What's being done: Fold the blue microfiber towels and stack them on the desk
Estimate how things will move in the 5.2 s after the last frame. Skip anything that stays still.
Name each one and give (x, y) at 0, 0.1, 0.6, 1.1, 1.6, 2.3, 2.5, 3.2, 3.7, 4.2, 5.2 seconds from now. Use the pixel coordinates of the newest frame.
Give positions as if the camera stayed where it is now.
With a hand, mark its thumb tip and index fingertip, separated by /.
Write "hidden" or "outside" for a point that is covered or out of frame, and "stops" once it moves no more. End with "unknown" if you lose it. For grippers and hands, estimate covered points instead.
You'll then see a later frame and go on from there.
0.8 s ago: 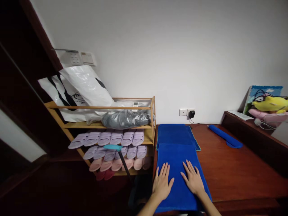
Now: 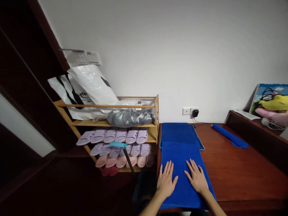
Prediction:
folded blue microfiber towel: (183, 173) (183, 173) (183, 174) (185, 180) (183, 174) (182, 171) (181, 167) (185, 186) (189, 188) (188, 171) (183, 159)
stack of blue towels with green trim: (180, 133) (180, 133) (180, 133) (180, 133) (180, 133) (180, 133) (179, 132) (181, 147) (199, 145) stops

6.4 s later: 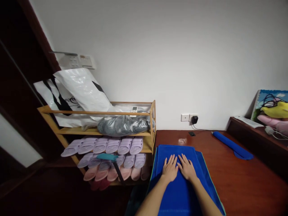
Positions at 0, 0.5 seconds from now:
left hand: (178, 165)/(177, 156) (172, 173)/(170, 162)
right hand: (178, 162)/(179, 155) (189, 169)/(194, 161)

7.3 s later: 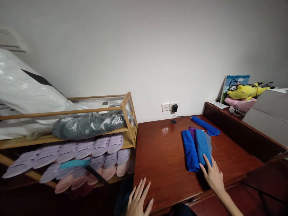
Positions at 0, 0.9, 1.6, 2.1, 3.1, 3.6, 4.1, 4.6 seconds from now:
blue microfiber towel with white tag: (206, 126) (206, 126) (206, 127) (206, 143) hidden hidden (162, 197) (150, 205)
bundle of blue and purple towels: (197, 149) (191, 137) (191, 137) (191, 137) (197, 135) (207, 136) (208, 141) (208, 141)
left hand: (148, 198)/(150, 182) (184, 172)/(183, 156) (184, 173)/(183, 157) (185, 166)/(185, 159) unknown
right hand: (201, 166)/(204, 156) (207, 137)/(209, 133) (210, 136)/(214, 134) (206, 147)/(209, 138) (196, 150)/(193, 144) (204, 151)/(205, 146) unknown

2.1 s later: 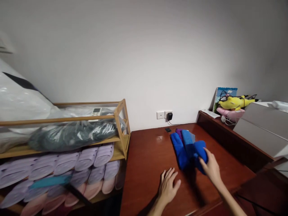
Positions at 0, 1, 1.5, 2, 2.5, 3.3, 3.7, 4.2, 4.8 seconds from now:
blue microfiber towel with white tag: (201, 155) hidden hidden outside outside (156, 214) (168, 213) (168, 209) (174, 202)
bundle of blue and purple towels: (184, 146) (191, 145) (202, 146) (202, 151) stops
right hand: (200, 158)/(203, 149) (190, 161)/(188, 154) (198, 162)/(199, 156) unknown

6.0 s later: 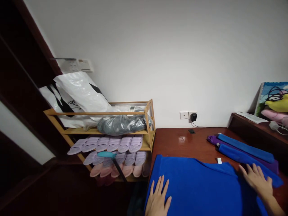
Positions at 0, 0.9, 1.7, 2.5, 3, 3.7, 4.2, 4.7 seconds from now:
blue microfiber towel with white tag: (200, 187) (199, 191) (203, 191) (204, 191) (203, 188) (202, 189) (202, 189) (201, 179)
left hand: (169, 198)/(169, 180) (157, 194)/(160, 180) (156, 172)/(155, 163) (170, 192)/(170, 176) (170, 192)/(170, 175) (162, 189)/(162, 174) (161, 187)/(162, 173) (168, 185)/(167, 170)

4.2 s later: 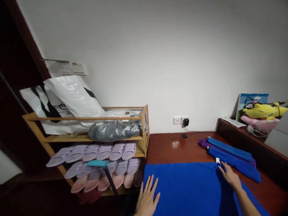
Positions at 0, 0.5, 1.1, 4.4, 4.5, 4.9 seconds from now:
blue microfiber towel with white tag: (196, 190) (195, 182) (196, 186) (192, 191) (192, 190) (187, 182)
left hand: (158, 192)/(158, 178) (164, 190)/(164, 174) (165, 187)/(165, 173) (184, 149)/(182, 149) (181, 147)/(179, 147) (160, 144)/(160, 139)
right hand: (220, 168)/(222, 163) (218, 164)/(221, 159) (210, 188)/(208, 177) unknown

